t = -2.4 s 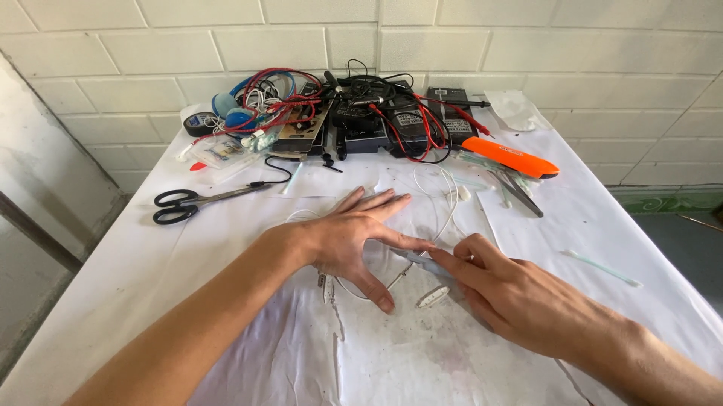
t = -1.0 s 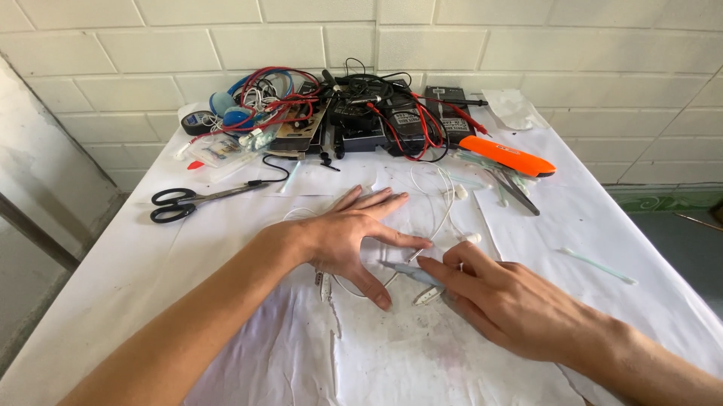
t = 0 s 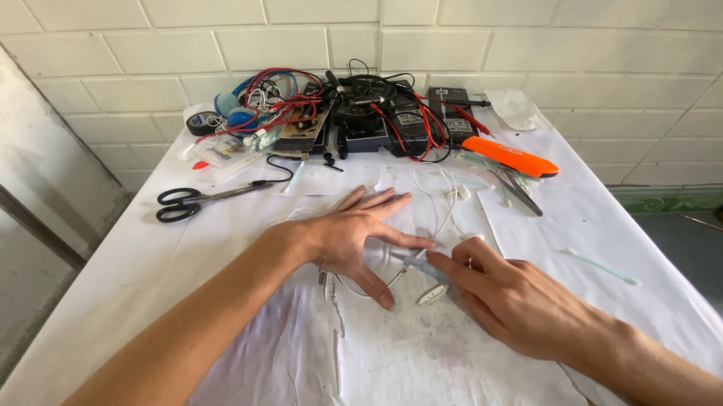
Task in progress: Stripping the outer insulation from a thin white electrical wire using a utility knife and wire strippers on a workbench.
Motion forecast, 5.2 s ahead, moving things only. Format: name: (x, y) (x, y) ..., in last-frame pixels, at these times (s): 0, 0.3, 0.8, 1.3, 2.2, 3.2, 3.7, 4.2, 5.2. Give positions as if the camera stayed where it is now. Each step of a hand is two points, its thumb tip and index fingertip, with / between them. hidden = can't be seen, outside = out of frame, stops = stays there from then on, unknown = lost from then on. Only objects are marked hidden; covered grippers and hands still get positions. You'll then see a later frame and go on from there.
right hand: (461, 291)/(428, 254) (458, 290)/(427, 254) (455, 295)/(424, 259) (459, 290)/(427, 254) (461, 285)/(427, 253) (459, 275)/(437, 250) (460, 280)/(437, 255) (458, 282)/(433, 256) (454, 287)/(429, 261)

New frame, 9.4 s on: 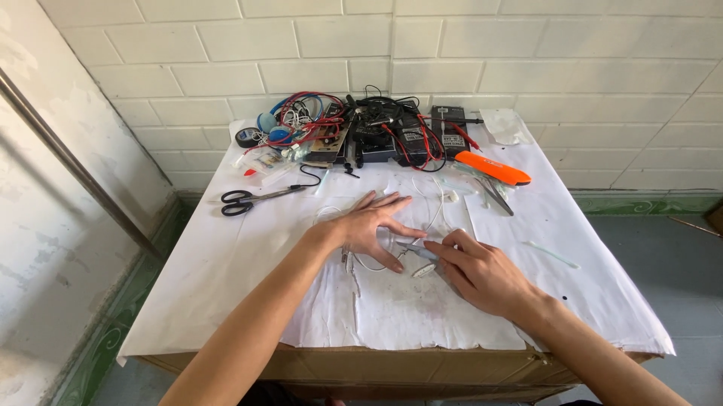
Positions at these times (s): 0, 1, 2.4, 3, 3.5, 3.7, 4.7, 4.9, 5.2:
light blue-grey utility knife: (425, 253) (425, 249) (522, 248) (544, 266) (535, 266) (489, 290) (481, 175) (453, 158) (443, 172)
small white plastic earphone remote casing: (424, 270) (424, 270) (424, 270) (424, 270) (426, 272) (434, 272) (446, 183) (423, 158) (426, 173)
left hand: (404, 280)/(426, 235) (405, 280)/(426, 234) (369, 194)/(368, 189) (408, 269)/(403, 258) (421, 272)/(419, 275) (428, 276)/(419, 276) (437, 191)/(439, 190) (416, 165)/(420, 164) (423, 175)/(428, 177)
right hand: (446, 263)/(428, 246) (444, 263)/(426, 244) (534, 253)/(523, 239) (577, 261)/(544, 260) (544, 285)/(529, 267) (488, 302)/(483, 274) (495, 201)/(487, 169) (462, 176)/(458, 143) (455, 188)/(447, 159)

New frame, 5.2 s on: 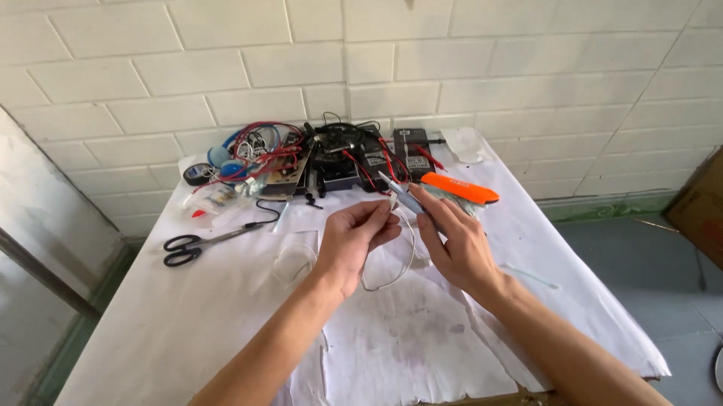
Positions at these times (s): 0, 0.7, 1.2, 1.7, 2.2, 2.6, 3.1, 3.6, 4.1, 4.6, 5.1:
light blue-grey utility knife: (409, 201) (403, 212) (403, 213) (416, 205) (409, 205) (398, 224) (423, 205) (456, 206) (457, 214) (448, 232) (450, 232)
small white plastic earphone remote casing: (392, 202) (396, 194) (397, 197) (392, 190) (398, 191) (393, 205) (375, 193) (380, 199) (404, 230) stops
left hand: (390, 204)/(395, 205) (391, 207)/(396, 207) (391, 209)/(396, 208) (386, 203)/(391, 200) (392, 209)/(398, 201) (396, 210)/(395, 211) (378, 196)/(384, 200) (384, 212)/(385, 199) (398, 237)/(408, 231) stops
right hand: (423, 217)/(413, 187) (421, 230)/(406, 207) (425, 229)/(411, 208) (432, 224)/(417, 200) (425, 225)/(413, 202) (416, 235)/(401, 216) (438, 220)/(423, 199) (448, 208)/(451, 194) (457, 209)/(452, 210) (443, 228)/(437, 226) (446, 227)/(441, 226)

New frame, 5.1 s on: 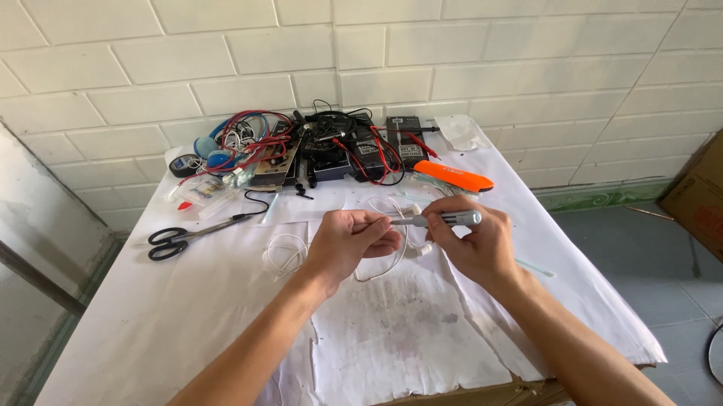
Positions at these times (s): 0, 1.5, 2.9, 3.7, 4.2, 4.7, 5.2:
light blue-grey utility knife: (438, 220) (449, 218) (460, 214) (447, 225) (446, 229) (419, 252) (422, 247)
small white plastic earphone remote casing: (387, 222) (392, 230) (385, 223) (376, 284) (397, 285) stops
left hand: (388, 224)/(394, 225) (391, 228)/(398, 231) (385, 222)/(392, 225) (390, 275)/(388, 280) (404, 275)/(398, 264) (396, 301)/(369, 290) (403, 310)/(369, 269)
right hand: (435, 215)/(429, 214) (446, 213)/(439, 214) (457, 207)/(450, 208) (443, 201)/(438, 221) (450, 210)/(438, 224) (413, 235)/(413, 245) (412, 230)/(422, 248)

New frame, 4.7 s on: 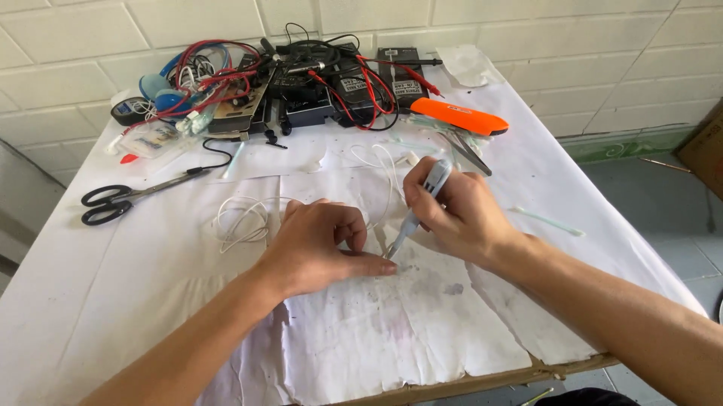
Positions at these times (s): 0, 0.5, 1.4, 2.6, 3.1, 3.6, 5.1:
light blue-grey utility knife: (418, 209) (421, 203) (424, 204) (434, 199) (437, 193) (433, 200) (440, 204)
small white plastic earphone remote casing: (387, 255) (392, 252) (393, 250) (398, 250) (399, 249) (398, 250) (404, 249)
left hand: (390, 270)/(356, 256) (398, 280)/(358, 231) (395, 272)/(353, 238) (394, 272)/(353, 240) (395, 270)/(353, 240) (395, 269)/(351, 239) (401, 259)/(352, 235)
right hand: (410, 188)/(411, 200) (410, 182)/(422, 204) (416, 186)/(424, 197) (426, 178)/(431, 196) (422, 178)/(425, 193) (426, 172)/(430, 193) (428, 187)/(433, 198)

